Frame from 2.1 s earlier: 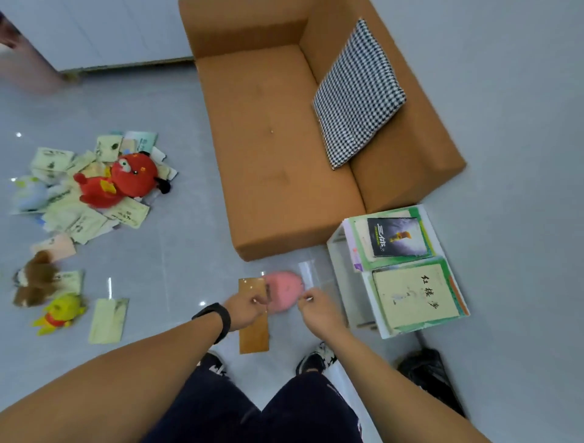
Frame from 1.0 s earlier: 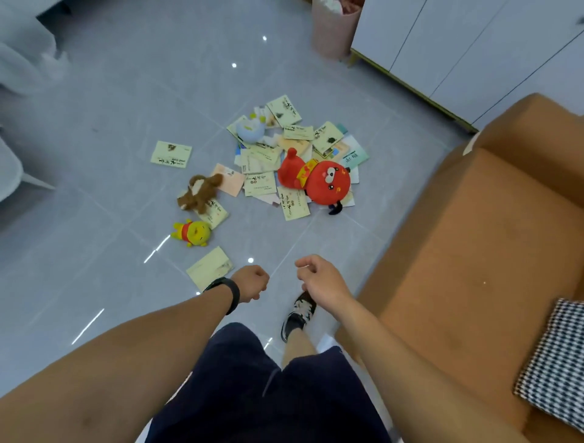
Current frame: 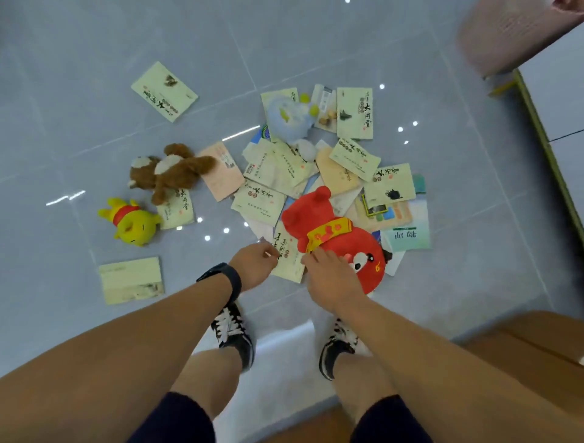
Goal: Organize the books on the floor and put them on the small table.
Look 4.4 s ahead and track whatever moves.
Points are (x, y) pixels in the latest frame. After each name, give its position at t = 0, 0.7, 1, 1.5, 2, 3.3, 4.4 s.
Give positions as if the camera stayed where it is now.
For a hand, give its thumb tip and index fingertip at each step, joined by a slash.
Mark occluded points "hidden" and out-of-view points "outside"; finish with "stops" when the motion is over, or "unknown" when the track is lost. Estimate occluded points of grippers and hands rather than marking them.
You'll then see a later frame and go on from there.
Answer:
red plush dog: (336, 239) (329, 257) (376, 290) stops
pair of pale green booklets: (288, 256) (288, 256) (288, 256) (293, 262) (290, 259) (271, 294) (300, 233)
left hand: (274, 259)/(280, 258) (287, 219)/(295, 222) (332, 253)/(344, 253) (300, 240)/(297, 233) (286, 247)/(280, 224) (277, 278)/(290, 259) (278, 226)/(269, 203)
right hand: (314, 277)/(306, 261) (297, 215)/(297, 208) (340, 237)/(343, 232) (346, 253)/(344, 246) (323, 250)/(326, 227) (314, 253)/(310, 243) (306, 229)/(309, 228)

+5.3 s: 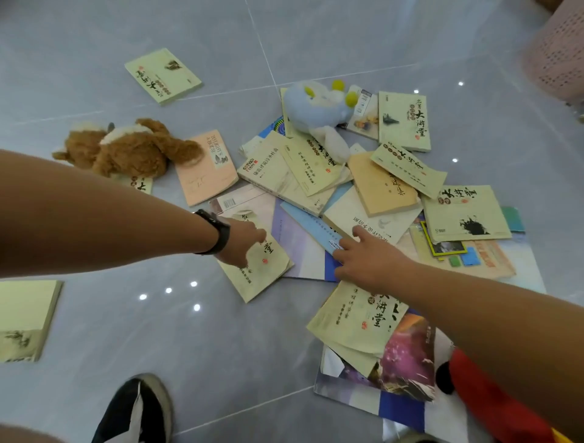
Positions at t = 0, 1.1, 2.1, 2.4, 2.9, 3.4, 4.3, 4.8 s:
pair of pale green booklets: (359, 320) (362, 328) (364, 323) (353, 301) (333, 258) (367, 237) (364, 256) (353, 269)
pale green booklet: (254, 258) (342, 263) (371, 313) (355, 292) (332, 247) (371, 227) (367, 247) (377, 250)
pale green booklet with curled corner: (312, 163) (312, 163) (312, 163) (312, 163) (312, 163) (312, 163) (351, 198) (342, 252)
left hand: (244, 261)/(260, 238) (354, 238)/(357, 240) (340, 330)/(353, 295) (327, 286)/(336, 279) (312, 238)/(307, 237) (295, 195)/(298, 174) (325, 217)/(321, 212) (318, 265)/(321, 242)
right hand: (359, 272)/(347, 274) (403, 312)/(399, 285) (385, 287)/(389, 278) (374, 259)/(374, 257) (348, 254)/(343, 245) (381, 240)/(391, 226) (389, 245)/(383, 254) (380, 273)/(377, 273)

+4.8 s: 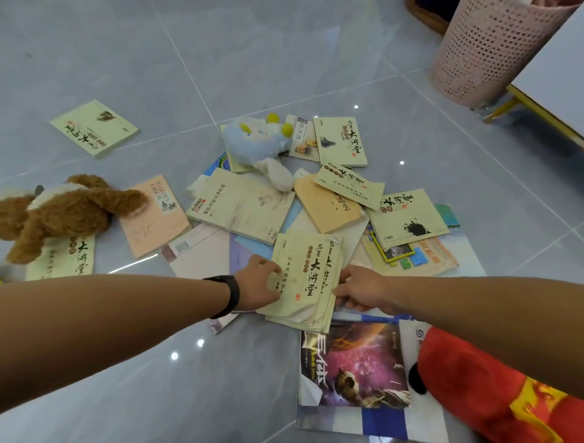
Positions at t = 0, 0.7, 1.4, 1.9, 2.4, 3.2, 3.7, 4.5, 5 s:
pair of pale green booklets: (312, 292) (299, 280) hidden hidden hidden hidden hidden hidden hidden
pale green booklet with curled corner: (299, 277) (302, 267) (251, 237) (258, 231) (265, 251) hidden hidden hidden hidden
tan book: (328, 205) (328, 205) (326, 201) (330, 208) (299, 234) (274, 266) (274, 265) (259, 275) (265, 249)
pale green booklet with four red dots: (349, 185) (349, 185) (349, 185) (349, 185) (349, 185) (353, 185) (334, 203) (300, 285) (287, 302)
left hand: (278, 294)/(279, 270) (292, 269)/(287, 257) (240, 232)/(228, 222) (249, 227)/(238, 220) (261, 234)/(255, 235) (269, 262)/(244, 248) (268, 262)/(243, 247) (264, 277)/(242, 255) (262, 259)/(241, 256)
right hand: (337, 292)/(334, 292) (321, 276)/(314, 262) (310, 237)/(324, 215) (332, 233)/(331, 230) (291, 264)/(301, 258) (341, 214)/(348, 210) (326, 231)/(326, 228) (312, 266)/(298, 246) (299, 260)/(306, 260)

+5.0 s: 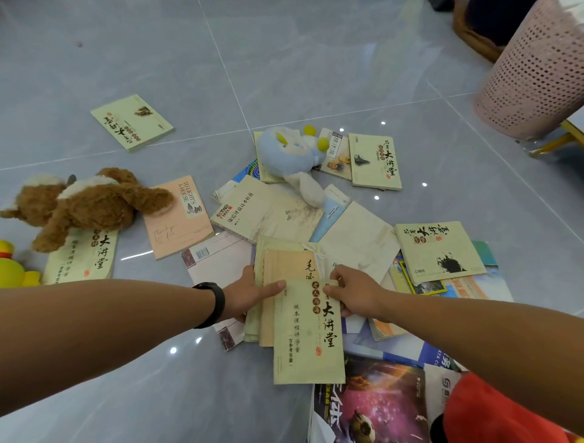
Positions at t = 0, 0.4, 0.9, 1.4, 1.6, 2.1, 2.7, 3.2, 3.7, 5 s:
pale green booklet with four red dots: (308, 331) (285, 319) (288, 316) (288, 301) (289, 299) (278, 299) (304, 269) (344, 265) (374, 287) (260, 371)
cream paperback book: (266, 213) (266, 213) (266, 213) (266, 213) (266, 213) (266, 213) (266, 213) (268, 211) (253, 245) (269, 295)
left hand: (286, 280)/(262, 272) (276, 306)/(260, 281) (282, 300)/(256, 284) (286, 278)/(259, 282) (282, 304)/(272, 292) (280, 300)/(279, 292) (287, 247)/(286, 271) (260, 223)/(255, 230) (227, 247)/(224, 240) (259, 365)/(239, 324)
right hand: (324, 285)/(332, 286) (306, 274)/(304, 270) (321, 279)/(330, 280) (323, 264)/(329, 275) (320, 262)/(325, 272) (306, 283)/(308, 278) (310, 268)/(311, 255) (350, 265)/(362, 254) (373, 285)/(367, 269) (291, 361)/(295, 340)

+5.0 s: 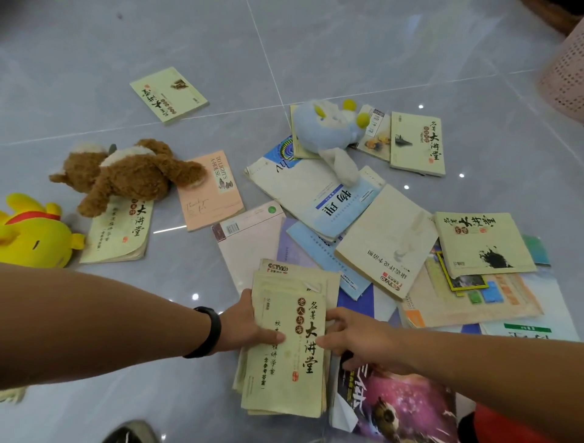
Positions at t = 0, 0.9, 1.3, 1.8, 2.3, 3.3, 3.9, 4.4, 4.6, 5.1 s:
pale green booklet with four red dots: (286, 347) (317, 435) hidden hidden hidden hidden hidden hidden hidden hidden
cream paperback book: (299, 273) (309, 289) hidden hidden hidden hidden hidden hidden hidden hidden
left hand: (285, 341)/(265, 301) (329, 409)/(277, 383) unknown
right hand: (317, 341)/(321, 322) (338, 407)/(350, 404) unknown

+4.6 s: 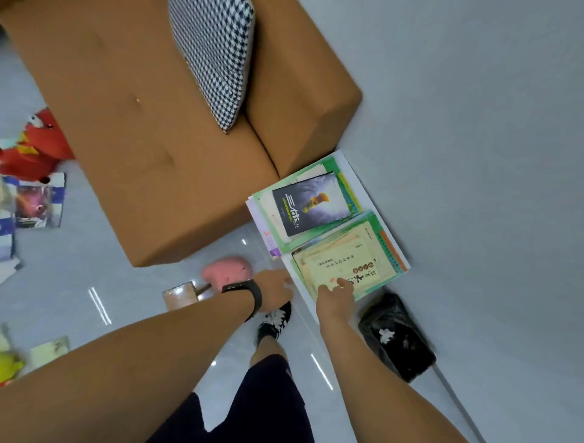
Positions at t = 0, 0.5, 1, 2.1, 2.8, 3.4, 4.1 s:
left hand: (288, 288)/(289, 278) (71, 344)/(79, 352) outside outside outside outside outside
right hand: (324, 287)/(338, 279) (65, 330)/(68, 324) outside outside outside outside outside

